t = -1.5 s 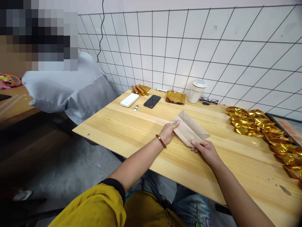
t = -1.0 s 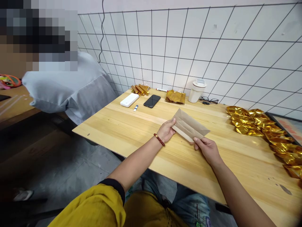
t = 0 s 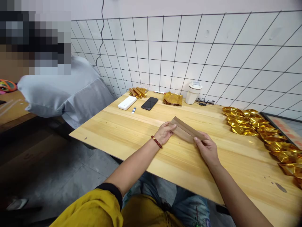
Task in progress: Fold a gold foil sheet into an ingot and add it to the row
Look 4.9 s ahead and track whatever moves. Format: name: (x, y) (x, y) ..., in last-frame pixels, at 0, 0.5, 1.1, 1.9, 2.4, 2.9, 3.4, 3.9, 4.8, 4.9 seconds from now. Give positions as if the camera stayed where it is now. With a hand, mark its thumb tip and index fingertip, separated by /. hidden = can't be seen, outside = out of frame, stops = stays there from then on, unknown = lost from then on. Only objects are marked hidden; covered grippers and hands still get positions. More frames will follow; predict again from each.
gold foil sheet with tan paper backing: (187, 131) (186, 137) (186, 137) (185, 137) (188, 137) (186, 135) (201, 121) (186, 129) (191, 129) (191, 129)
left hand: (177, 126)/(174, 125) (178, 128)/(177, 122) (174, 124)/(178, 121) (181, 130)/(179, 124) (181, 126)/(180, 129) (179, 124)/(176, 126) (175, 121)/(174, 126) (168, 117)/(177, 122) (183, 131)/(183, 129) (183, 130)/(182, 129)
right hand: (195, 139)/(194, 142) (201, 138)/(197, 136) (204, 139)/(197, 136) (199, 135)/(198, 134) (200, 134)/(197, 134) (201, 134)/(198, 136) (211, 132)/(208, 134) (201, 139)/(196, 133) (202, 134)/(201, 140) (203, 134)/(201, 139)

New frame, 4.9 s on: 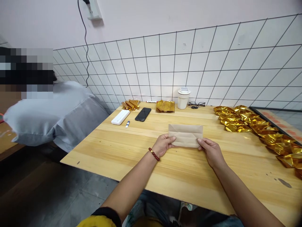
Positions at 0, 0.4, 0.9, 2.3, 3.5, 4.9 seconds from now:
gold foil sheet with tan paper backing: (185, 136) (184, 134) (180, 135) (180, 138) (174, 141) (177, 143)
left hand: (177, 138)/(176, 137) (171, 134)/(171, 132) (178, 137)/(178, 134) (172, 132)/(176, 132) (170, 132)/(175, 131) (170, 130)/(173, 131)
right hand: (197, 140)/(197, 144) (192, 143)/(192, 146) (188, 146)/(187, 149) (184, 150)/(187, 156) (187, 151)/(183, 151) (183, 150)/(187, 157)

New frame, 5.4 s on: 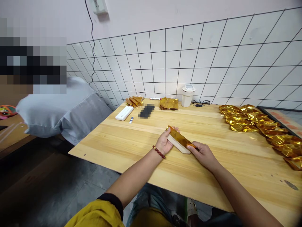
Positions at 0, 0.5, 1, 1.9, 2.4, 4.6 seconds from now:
gold foil sheet with tan paper backing: (180, 140) (181, 137) (182, 136) (182, 139) (183, 137) (188, 121)
left hand: (171, 127)/(172, 128) (171, 126)/(172, 126) (185, 137)/(185, 136) (171, 128)/(173, 129) (172, 128)/(174, 128) (182, 118)/(180, 116)
right hand: (187, 146)/(190, 153) (191, 142)/(192, 149) (191, 143)/(189, 145) (189, 146)/(193, 151) (195, 139)/(199, 145) unknown

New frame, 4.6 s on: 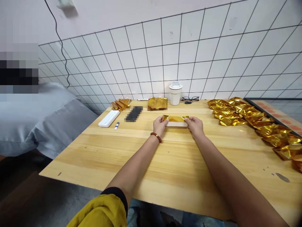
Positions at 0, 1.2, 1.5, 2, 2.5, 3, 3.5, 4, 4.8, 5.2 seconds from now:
gold foil sheet with tan paper backing: (176, 121) (172, 122) (172, 122) (173, 122) (174, 122) (171, 132) (176, 128) (170, 120) (167, 121) (176, 117)
left hand: (170, 119)/(168, 117) (168, 117)/(165, 118) (167, 116)/(166, 119) (167, 116)/(165, 119) (167, 120)/(166, 119) (172, 120)/(172, 127) (172, 122)/(170, 129) (162, 112)/(163, 116) (166, 115)/(165, 118) (173, 122)/(172, 124)

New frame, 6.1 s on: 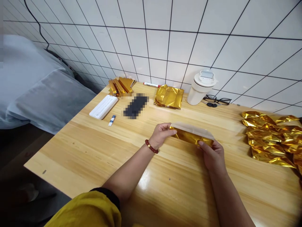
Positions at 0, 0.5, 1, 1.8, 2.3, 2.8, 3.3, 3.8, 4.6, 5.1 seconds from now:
gold foil sheet with tan paper backing: (192, 134) (190, 134) (186, 133) (191, 129) (190, 131) (182, 133) (182, 134) (186, 131) (187, 129) (184, 130)
left hand: (179, 133)/(176, 132) (174, 129)/(171, 129) (185, 138)/(182, 132) (177, 128)/(176, 126) (178, 127)/(178, 127) (186, 138)/(186, 132) (183, 133)/(185, 131) (172, 121)/(176, 123) (178, 126)/(180, 128) (186, 137)/(186, 133)
right hand: (200, 142)/(201, 139) (203, 141)/(202, 140) (192, 143)/(193, 138) (197, 139)/(197, 136) (203, 137)/(201, 139) (193, 142)/(191, 140) (191, 143)/(187, 140) (199, 138)/(196, 140) (195, 140)/(194, 142) (192, 143)/(190, 146)

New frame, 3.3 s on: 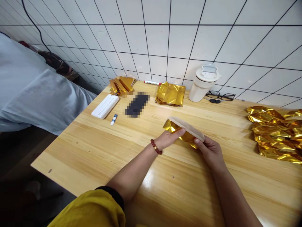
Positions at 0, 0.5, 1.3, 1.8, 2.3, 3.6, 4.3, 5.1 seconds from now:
gold foil sheet with tan paper backing: (184, 131) (189, 128) (190, 125) (187, 127) (192, 126) (192, 130) (186, 127) (189, 128)
left hand: (186, 130)/(188, 127) (174, 118)/(179, 120) (180, 123)/(182, 125) (189, 134)/(189, 130) (180, 123)/(182, 126) (184, 127)/(182, 127) (184, 126)/(181, 128) (188, 133)/(183, 130)
right hand: (194, 140)/(190, 137) (203, 135)/(200, 137) (198, 137)/(197, 139) (195, 140)/(193, 143) (204, 137)/(201, 142) (209, 136)/(202, 137) (196, 139)/(197, 133) (199, 139)/(200, 141)

